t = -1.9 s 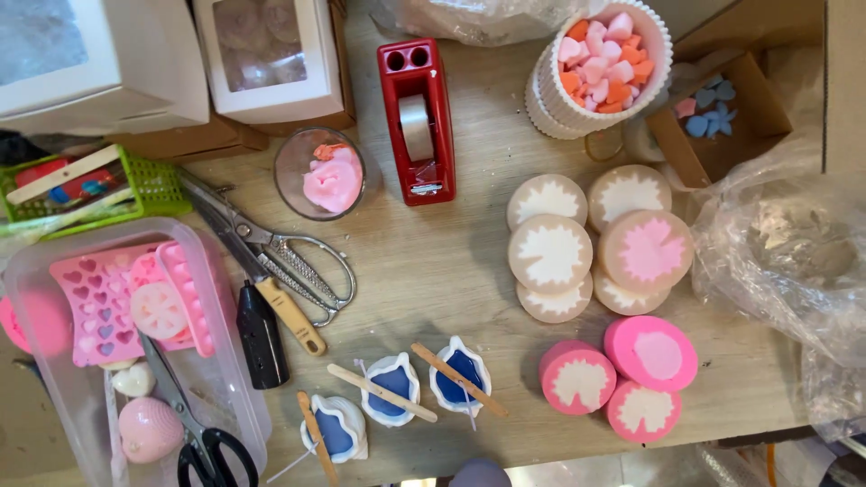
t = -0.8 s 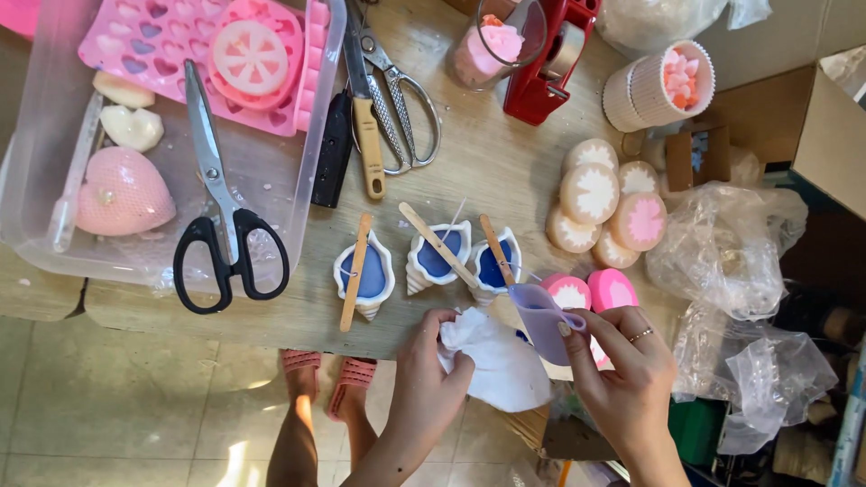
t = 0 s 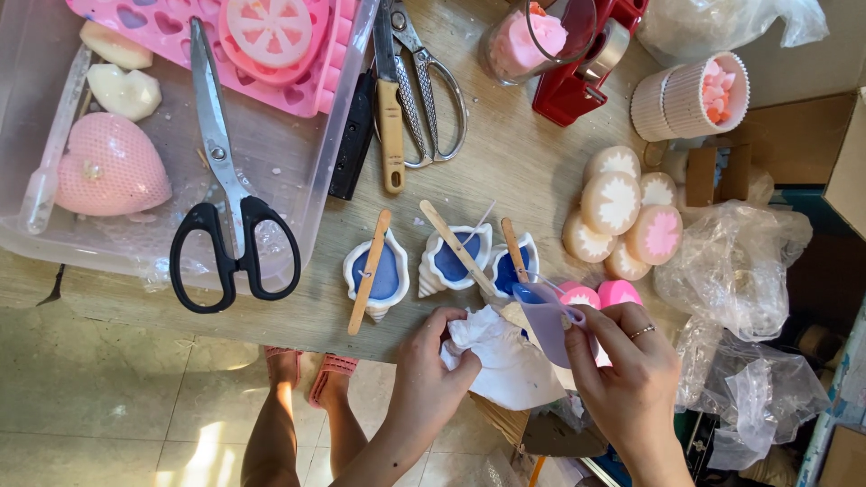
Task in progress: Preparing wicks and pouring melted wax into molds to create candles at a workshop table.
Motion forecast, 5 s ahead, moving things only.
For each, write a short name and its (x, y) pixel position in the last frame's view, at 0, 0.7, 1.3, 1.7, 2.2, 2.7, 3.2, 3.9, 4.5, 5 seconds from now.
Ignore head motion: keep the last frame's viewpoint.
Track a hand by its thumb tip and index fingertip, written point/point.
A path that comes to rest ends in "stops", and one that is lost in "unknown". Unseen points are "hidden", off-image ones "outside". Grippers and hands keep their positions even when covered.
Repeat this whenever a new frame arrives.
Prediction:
small purple pouring cup: (547, 319) (558, 317) (556, 317) (549, 309) (546, 307) (562, 309) (575, 312) (500, 368) (447, 354) (447, 354)
crumpled white tissue: (501, 358) (502, 358) (503, 358) (504, 358) (502, 359) (503, 357) (504, 357) (384, 428) (299, 423) (369, 426)
left hand: (473, 351)/(466, 320) (472, 355)/(466, 323) (472, 355)/(466, 323) (472, 355)/(466, 323) (473, 354)/(469, 324) (473, 354)/(468, 323) (472, 355)/(466, 323) (354, 409)/(354, 387) (260, 433)/(263, 409) unknown
right hand: (576, 322)/(578, 306) (583, 327)/(595, 316) (582, 324)/(593, 313) (579, 321)/(582, 303) (577, 317)/(580, 296) (589, 316)/(602, 304) (600, 322)/(614, 308) (531, 379)/(541, 367) (383, 412)/(400, 390) (382, 434)/(383, 419)

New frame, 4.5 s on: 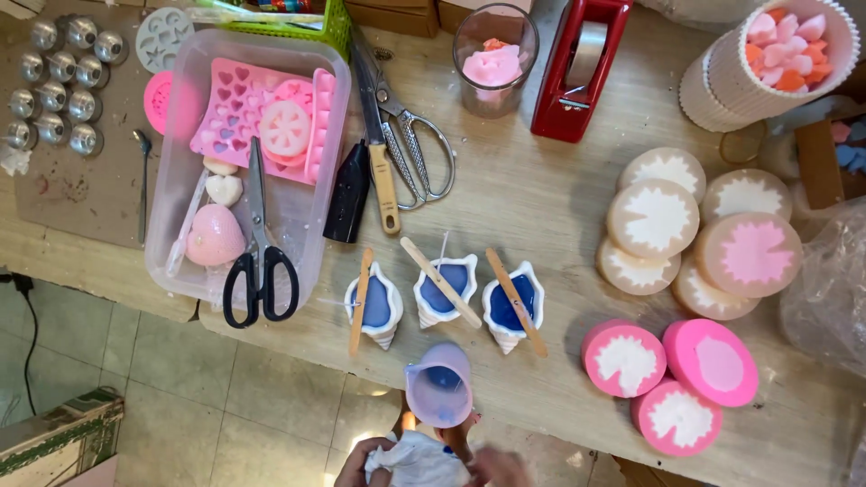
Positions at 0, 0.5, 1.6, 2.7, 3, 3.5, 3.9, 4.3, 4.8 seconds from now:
small purple pouring cup: (438, 386) (438, 386) (447, 373) (460, 374) (455, 376) (441, 393) (404, 416) (204, 448) outside
crumpled white tissue: (414, 463) (452, 469) (374, 408) (356, 399) (345, 408) outside (266, 479) (178, 459) (100, 367)
right hand: (459, 455)/(473, 433) (465, 480)/(465, 464) (483, 395)/(513, 366) (469, 401)/(497, 367) (463, 399)/(494, 365) (440, 422)/(483, 362) (402, 418)/(432, 382) (223, 442)/(244, 393) outside

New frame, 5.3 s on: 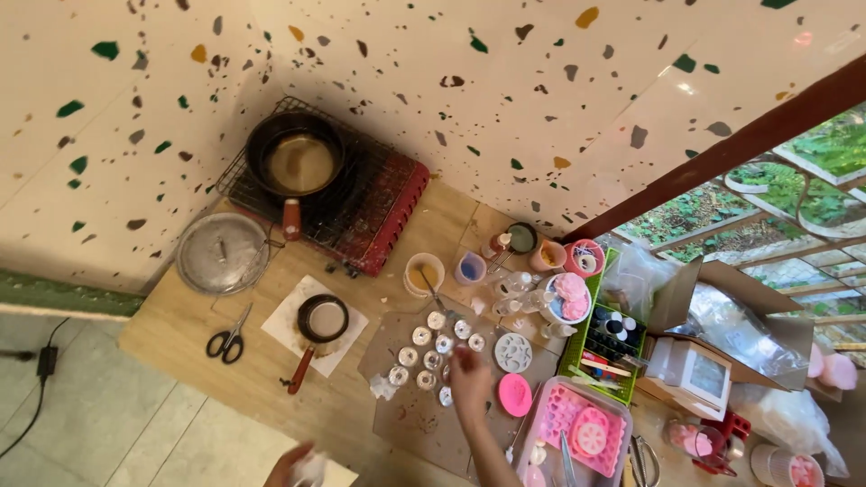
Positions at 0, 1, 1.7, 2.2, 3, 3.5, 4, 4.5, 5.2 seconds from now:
crumpled white tissue: (310, 469) (281, 415) (278, 396) (281, 389) (281, 392) (278, 392) (263, 390) (264, 392) (262, 401)
small saucepan with red handle: (323, 319) (318, 331) (399, 273) (483, 207) (481, 222) stops
left hand: (307, 452)/(320, 432) (262, 402)/(265, 366) (265, 369)/(270, 340) (270, 367)/(278, 335) (269, 366)/(276, 337) (274, 366)/(277, 333) (254, 361)/(272, 335) (261, 361)/(274, 334) (263, 362)/(268, 331)
right hand: (451, 357)/(455, 352) (305, 385)/(304, 382) (428, 361)/(422, 340) (459, 230)/(458, 233) (446, 328)/(447, 316) (441, 451)/(435, 462) (419, 301)/(431, 287) (414, 273)/(416, 272) (412, 267)/(414, 267)

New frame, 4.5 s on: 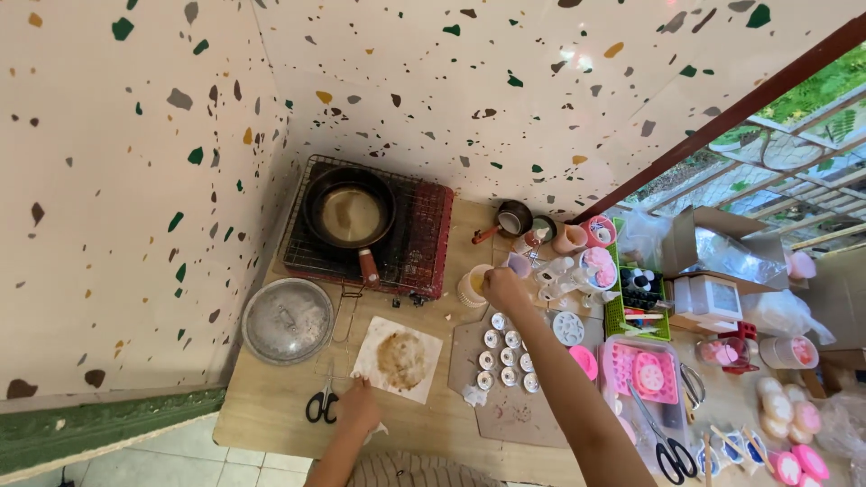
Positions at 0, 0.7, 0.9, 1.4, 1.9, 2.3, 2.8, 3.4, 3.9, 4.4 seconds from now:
thin metal stirring spoon: hidden hidden hidden hidden hidden hidden hidden hidden (501, 281) (506, 325)
right hand: (485, 280)/(483, 278) (487, 276)/(484, 275) (488, 277)/(483, 275) (483, 275)/(481, 274) (485, 278)/(479, 276) (484, 281)/(480, 277) (484, 278)/(481, 277) (486, 277)/(484, 277) (508, 288)/(502, 280) (512, 358)/(506, 333)

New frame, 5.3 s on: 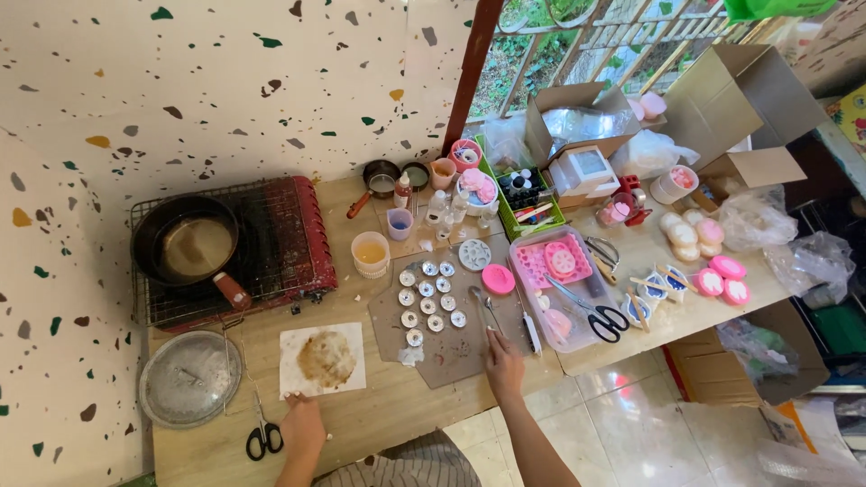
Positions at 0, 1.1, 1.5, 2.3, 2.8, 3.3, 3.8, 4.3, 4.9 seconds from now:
thin metal stirring spoon: (492, 318) (442, 231) (419, 212) stops
left hand: (313, 420)/(294, 390) (310, 415)/(295, 391) (320, 422)/(296, 389) (315, 422)/(301, 398) (331, 433)/(301, 391) (325, 426)/(305, 389) (334, 432)/(306, 391) (329, 426)/(306, 387) (326, 427)/(305, 388)
right hand: (492, 345)/(491, 327) (475, 247)/(479, 249) (451, 215)/(459, 212) (401, 284)/(401, 244) (371, 278)/(394, 232) (378, 276)/(375, 232) (380, 283)/(374, 225) (379, 282)/(379, 224) (383, 278)/(375, 244)

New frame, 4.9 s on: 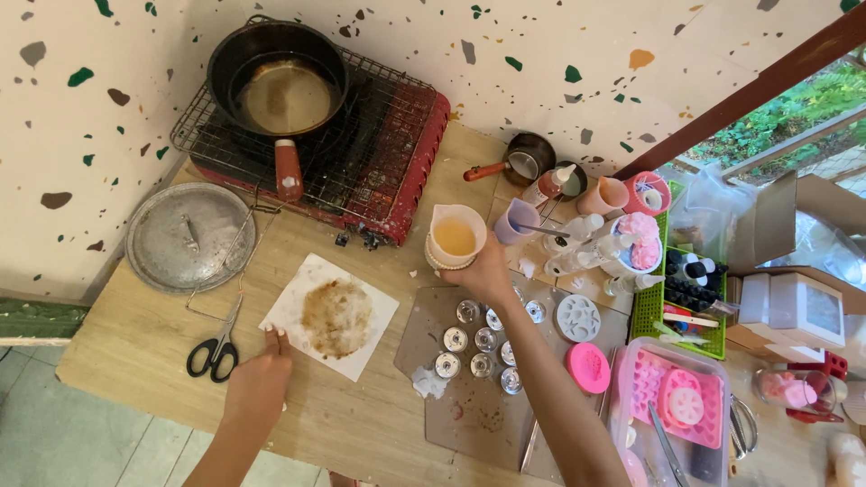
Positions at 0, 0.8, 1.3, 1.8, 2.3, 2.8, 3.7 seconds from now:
white pouring cup in ribbed holder: (455, 237) (559, 383) (555, 321) (541, 313) stops
left hand: (270, 389)/(278, 330) (274, 407)/(278, 340) stops
right hand: (441, 272)/(459, 227) (541, 421)/(554, 372) (559, 365)/(559, 310) (551, 354)/(547, 301) stops

